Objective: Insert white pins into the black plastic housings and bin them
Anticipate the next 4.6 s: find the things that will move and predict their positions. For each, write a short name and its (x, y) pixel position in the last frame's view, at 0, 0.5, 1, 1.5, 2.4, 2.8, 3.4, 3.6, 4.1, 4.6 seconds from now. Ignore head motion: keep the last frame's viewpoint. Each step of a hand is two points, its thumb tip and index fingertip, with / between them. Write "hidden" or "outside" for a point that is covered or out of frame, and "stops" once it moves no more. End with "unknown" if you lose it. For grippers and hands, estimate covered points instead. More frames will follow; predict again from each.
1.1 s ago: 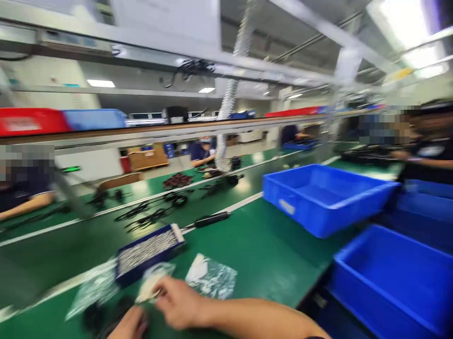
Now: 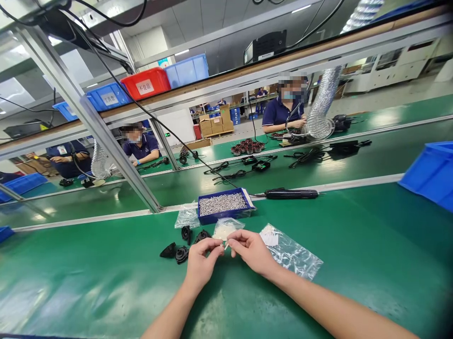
black plastic housing: (187, 233) (187, 233) (187, 233) (187, 233) (203, 233) (220, 238) (221, 240) (223, 239) (221, 247) (228, 286)
white pin: (226, 245) (225, 245) (223, 246) (225, 247) (225, 242) (225, 240) (226, 241) (227, 244) (228, 251) (229, 294)
left hand: (223, 248)/(224, 246) (223, 248)/(226, 247) (224, 247)/(223, 246) (223, 250)/(227, 249) (198, 231)/(197, 228) (219, 245)/(216, 231) (222, 250)/(218, 232) (224, 252)/(222, 238) (224, 258)/(224, 243) (206, 241)/(207, 241)
right hand: (227, 241)/(227, 241) (227, 241)/(227, 241) (232, 247)/(223, 249) (227, 248)/(225, 251) (228, 242)/(226, 245) (228, 243)/(226, 245) (230, 243)/(227, 245) (232, 245)/(230, 251) (233, 237)/(236, 245) (241, 252)/(243, 254)

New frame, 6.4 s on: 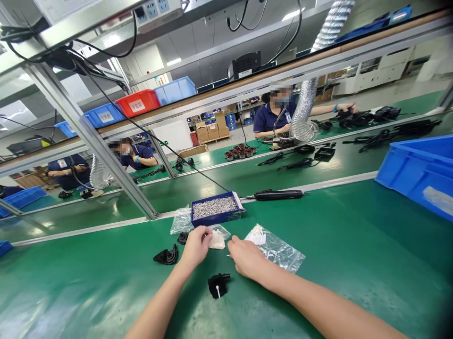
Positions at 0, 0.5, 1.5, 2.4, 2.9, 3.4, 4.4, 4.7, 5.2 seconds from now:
black plastic housing: (196, 233) (196, 233) (196, 233) hidden hidden hidden (207, 239) (208, 241) (208, 244)
white pin: (229, 255) (218, 247) (207, 245) hidden hidden hidden (209, 240) (210, 241) (208, 259)
left hand: (210, 237)/(214, 241) (210, 251)/(214, 253) (211, 246)/(212, 252) (205, 250)/(206, 246) unknown
right hand: (238, 259)/(233, 254) (226, 248)/(223, 248) (218, 250)/(212, 253) (216, 253)/(210, 251) unknown

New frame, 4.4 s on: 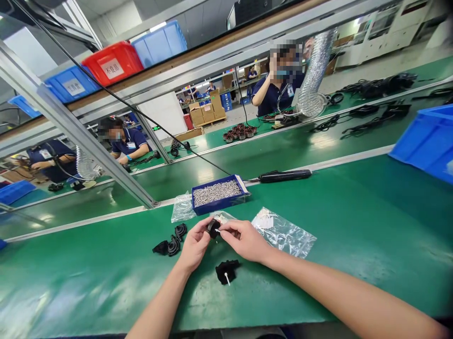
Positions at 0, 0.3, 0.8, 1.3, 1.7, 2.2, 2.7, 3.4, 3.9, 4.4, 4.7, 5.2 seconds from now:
black plastic housing: (214, 229) (215, 231) (215, 235) (211, 274) (220, 288) stops
white pin: (218, 232) (219, 233) (217, 253) (215, 276) (223, 290) stops
white pin: hidden hidden hidden (239, 234) (236, 233) (235, 235) (235, 238) (225, 227) (224, 230) hidden hidden hidden
left hand: (209, 231)/(212, 218) (215, 237)/(216, 223) (218, 244)/(218, 228) (211, 263)/(216, 255) (218, 218)/(219, 221) (215, 220)/(216, 221) (216, 220)/(217, 224) (221, 228)/(219, 225) (221, 230)/(220, 226) (240, 264)/(241, 257) (252, 264)/(256, 254) (254, 262)/(257, 262)
right hand: (222, 233)/(219, 236) (223, 236)/(226, 242) (223, 237)/(230, 245) (243, 227)/(248, 233) (241, 236)/(243, 237) (243, 242)/(242, 238) (246, 247)/(239, 234) (225, 231)/(224, 222) (224, 229)/(223, 227) (231, 223)/(230, 225) (232, 222)/(230, 224) (232, 219)/(230, 221)

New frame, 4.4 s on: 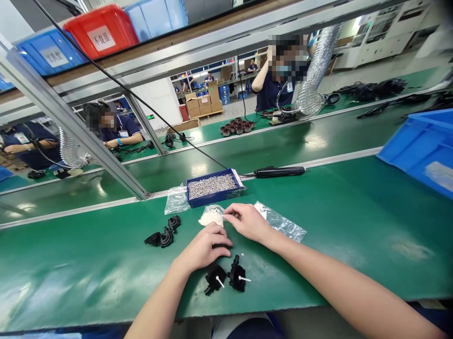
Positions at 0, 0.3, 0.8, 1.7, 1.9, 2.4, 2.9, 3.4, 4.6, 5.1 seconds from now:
black plastic housing: (173, 223) (173, 223) (173, 223) (173, 223) (173, 223) (173, 223) (177, 221) (197, 215) (213, 220) (218, 228)
white pin: hidden hidden hidden (219, 216) (219, 217) (217, 220) (221, 214) (218, 222) (219, 222) (226, 232)
left hand: (233, 255)/(235, 248) (245, 255)/(249, 245) (246, 253)/(249, 254) (214, 217)/(215, 222) (215, 218)/(215, 221) (215, 220)/(215, 220) (176, 231)/(180, 218) (193, 218)/(195, 202) (215, 233)/(212, 218) (220, 238)/(220, 217)
right hand: (226, 215)/(225, 218) (227, 215)/(225, 217) (228, 212)/(225, 213) (223, 217)/(223, 218) (222, 219)/(222, 220) (220, 222)/(220, 224) (221, 216)/(223, 216) (222, 223)/(222, 227) (226, 223)/(225, 229) (227, 212)/(228, 215)

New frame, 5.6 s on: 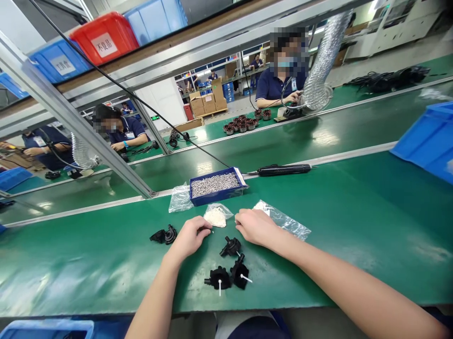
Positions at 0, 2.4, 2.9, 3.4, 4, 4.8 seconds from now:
white pin: (236, 224) hidden hidden hidden (222, 217) (216, 220)
right hand: (240, 226)/(242, 228) (223, 220)/(225, 215) unknown

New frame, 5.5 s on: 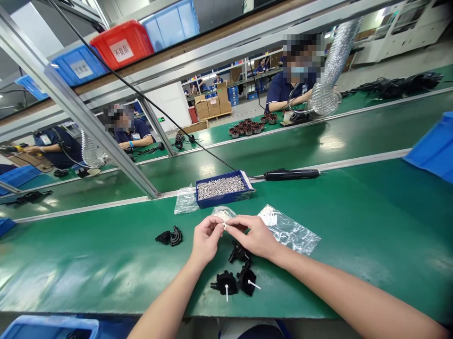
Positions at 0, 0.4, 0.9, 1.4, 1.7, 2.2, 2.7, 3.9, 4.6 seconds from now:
black plastic housing: (176, 236) (176, 236) (212, 223) (219, 225) (220, 227) (222, 227) (227, 243) hidden hidden
white pin: (225, 225) (229, 216) (221, 228) (224, 228) (223, 229) (226, 230) hidden hidden hidden
left hand: (225, 223)/(225, 225) (178, 235)/(183, 226) (210, 220)/(209, 218) (218, 224)/(213, 224) (218, 222)/(215, 223) (217, 224)/(217, 225) (230, 254)/(222, 225) (234, 264)/(237, 244) (226, 258)/(216, 233)
right hand: (228, 228)/(224, 229) (230, 219)/(228, 220) (228, 230)/(226, 233) (229, 231)/(226, 234) (228, 231)/(226, 235) (228, 234)/(232, 240) (233, 238)/(236, 245) (245, 234)/(249, 239) (229, 250)/(222, 251)

